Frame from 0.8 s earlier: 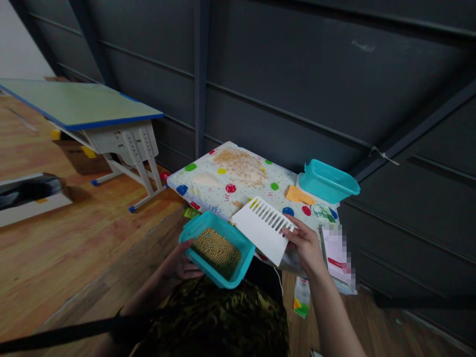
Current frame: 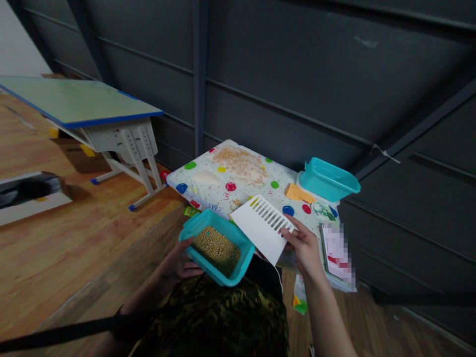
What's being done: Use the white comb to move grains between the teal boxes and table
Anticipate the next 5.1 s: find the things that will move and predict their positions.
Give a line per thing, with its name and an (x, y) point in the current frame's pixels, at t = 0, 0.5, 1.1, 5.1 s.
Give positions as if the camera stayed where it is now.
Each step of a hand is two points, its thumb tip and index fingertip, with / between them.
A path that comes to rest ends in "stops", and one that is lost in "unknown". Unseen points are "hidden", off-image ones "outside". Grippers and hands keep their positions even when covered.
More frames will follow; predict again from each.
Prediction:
white plastic comb: (261, 227) (269, 216) (268, 211) (250, 166)
right hand: (280, 228)/(281, 216) (283, 219)/(286, 208) (281, 214)/(284, 205) (261, 166)/(264, 163)

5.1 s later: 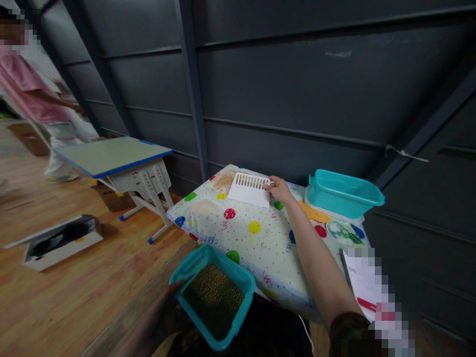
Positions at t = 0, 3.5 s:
white plastic comb: (250, 188) (240, 186)
right hand: (261, 187)/(264, 183) (254, 184)/(253, 181)

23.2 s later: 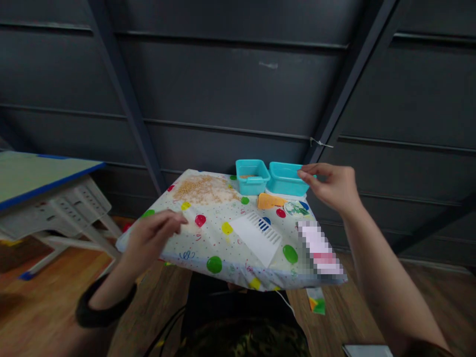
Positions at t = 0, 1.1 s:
empty teal box: (288, 178) (303, 167)
left hand: (187, 226)/(189, 237) (213, 239)/(213, 250)

